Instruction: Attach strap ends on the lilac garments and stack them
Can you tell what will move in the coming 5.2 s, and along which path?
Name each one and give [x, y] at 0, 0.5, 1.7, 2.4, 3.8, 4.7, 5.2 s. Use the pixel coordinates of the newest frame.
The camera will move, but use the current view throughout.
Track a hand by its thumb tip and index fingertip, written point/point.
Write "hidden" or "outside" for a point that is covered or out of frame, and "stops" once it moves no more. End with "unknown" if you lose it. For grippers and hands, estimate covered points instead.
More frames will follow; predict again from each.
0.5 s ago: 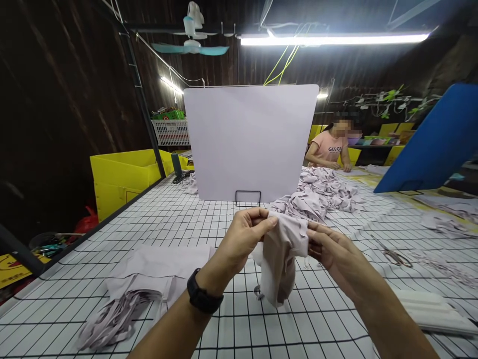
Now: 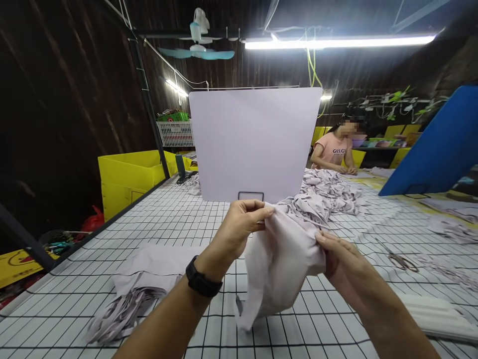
lilac garment with straps: [281, 259] [286, 254] [280, 277] [283, 287] [264, 297] [327, 287] [298, 316]
left hand: [280, 208]/[275, 213] [289, 206]/[283, 210] [268, 254]/[261, 252] [255, 258]/[255, 254] [279, 248]/[268, 222] [255, 259]/[250, 251] [243, 269]/[244, 269]
right hand: [316, 231]/[306, 239] [329, 233]/[319, 237] [306, 248]/[311, 258] [309, 261]/[314, 268] [270, 243]/[298, 262] [391, 237]/[393, 245] [332, 285]/[340, 292]

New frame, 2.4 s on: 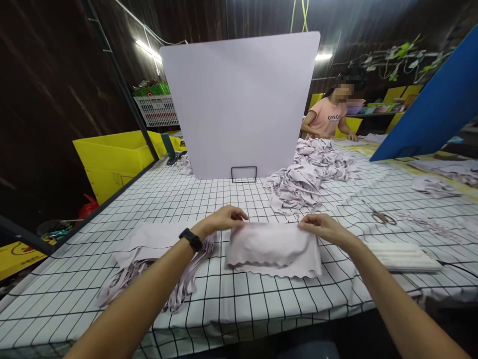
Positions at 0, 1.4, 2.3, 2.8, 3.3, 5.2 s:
lilac garment with straps: [273, 248] [251, 255] [311, 242] [286, 269] [290, 270] hidden
left hand: [247, 226]/[248, 223] [264, 211]/[254, 187] [244, 225]/[240, 219] [236, 237]/[237, 237] [245, 242]/[248, 245] unknown
right hand: [297, 224]/[302, 230] [256, 207]/[284, 223] [375, 190]/[377, 199] [317, 241]/[324, 247] [314, 241]/[334, 250] unknown

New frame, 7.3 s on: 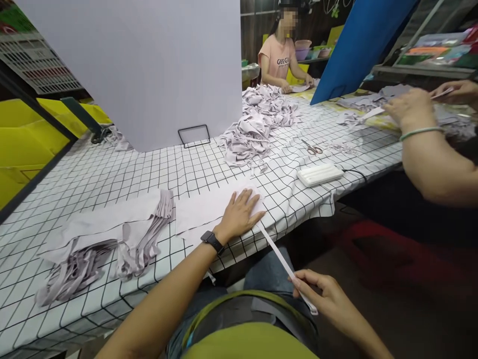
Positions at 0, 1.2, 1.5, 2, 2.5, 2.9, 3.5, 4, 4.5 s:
lilac garment with straps: [217, 212] [217, 207] [218, 209] [220, 207] [220, 204] [220, 203] [219, 204] [220, 205] [221, 211]
left hand: [265, 213]/[259, 197] [244, 218]/[248, 218] [244, 212]/[247, 208] [236, 209]/[241, 211] [238, 203]/[242, 210] [238, 203]/[241, 210] [238, 207]/[241, 215] [234, 212]/[239, 209] [208, 243]/[206, 231]
right hand: [291, 277]/[296, 298] [270, 226]/[266, 232] [258, 207]/[260, 214] [246, 207]/[250, 216] [242, 199]/[246, 210] [240, 197]/[245, 209] [233, 201]/[246, 212] [246, 211]/[252, 218] [201, 270]/[206, 273]

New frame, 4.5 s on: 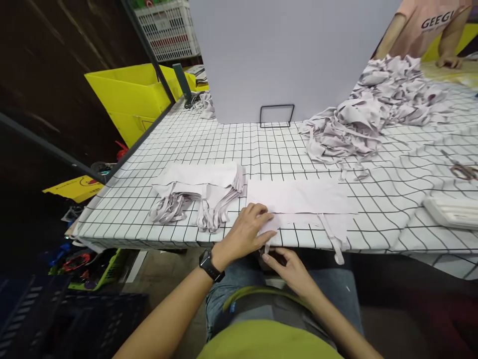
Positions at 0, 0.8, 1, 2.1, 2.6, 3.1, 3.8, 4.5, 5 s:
lilac garment with straps: [297, 206] [297, 212] [297, 208] [298, 198] [296, 198] [297, 200] [299, 206] [355, 166] [166, 228]
left hand: [275, 233]/[275, 220] [273, 232]/[275, 219] [272, 232]/[275, 219] [275, 205]/[279, 208] [277, 207]/[279, 214] [276, 210]/[276, 217] [258, 185]/[261, 183] [253, 157]/[253, 154] [80, 195]/[87, 192]
right hand: [261, 254]/[260, 257] [357, 340]/[331, 328] [338, 307]/[320, 289] [285, 203]/[287, 217] [281, 199]/[285, 209] [275, 201]/[282, 218] [328, 179]/[338, 186] unknown

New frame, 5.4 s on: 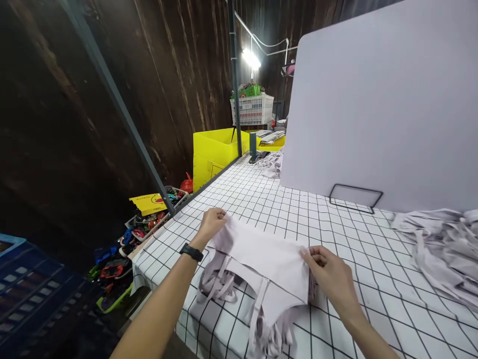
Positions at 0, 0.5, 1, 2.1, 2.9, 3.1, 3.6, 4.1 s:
lilac garment with straps: [261, 264] [262, 256] [258, 251] stops
left hand: [225, 221]/[227, 218] [231, 217]/[232, 213] [377, 288]/[385, 293] outside outside outside/[435, 309] outside outside
right hand: [299, 249]/[304, 261] [310, 252]/[310, 255] outside unknown

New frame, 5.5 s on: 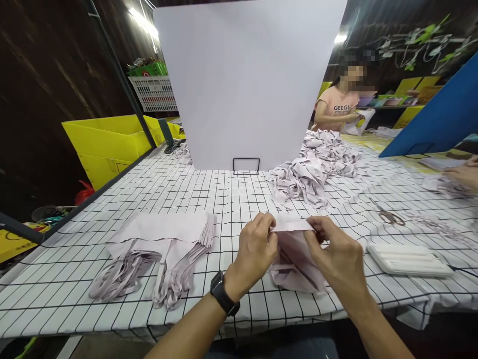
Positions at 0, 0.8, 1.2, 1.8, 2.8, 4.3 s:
lilac garment with straps: [295, 254] [283, 266] [272, 265] [282, 270] [279, 266] [313, 224]
left hand: [267, 233]/[275, 233] [223, 257]/[238, 249] [220, 265]/[231, 266] [234, 252]/[241, 251] [236, 239]/[235, 240] [223, 192]/[232, 192]
right hand: [306, 229]/[303, 227] [335, 267]/[328, 259] [288, 249]/[282, 248] [247, 260]/[242, 243] [310, 245]/[315, 252] [387, 186]/[384, 187]

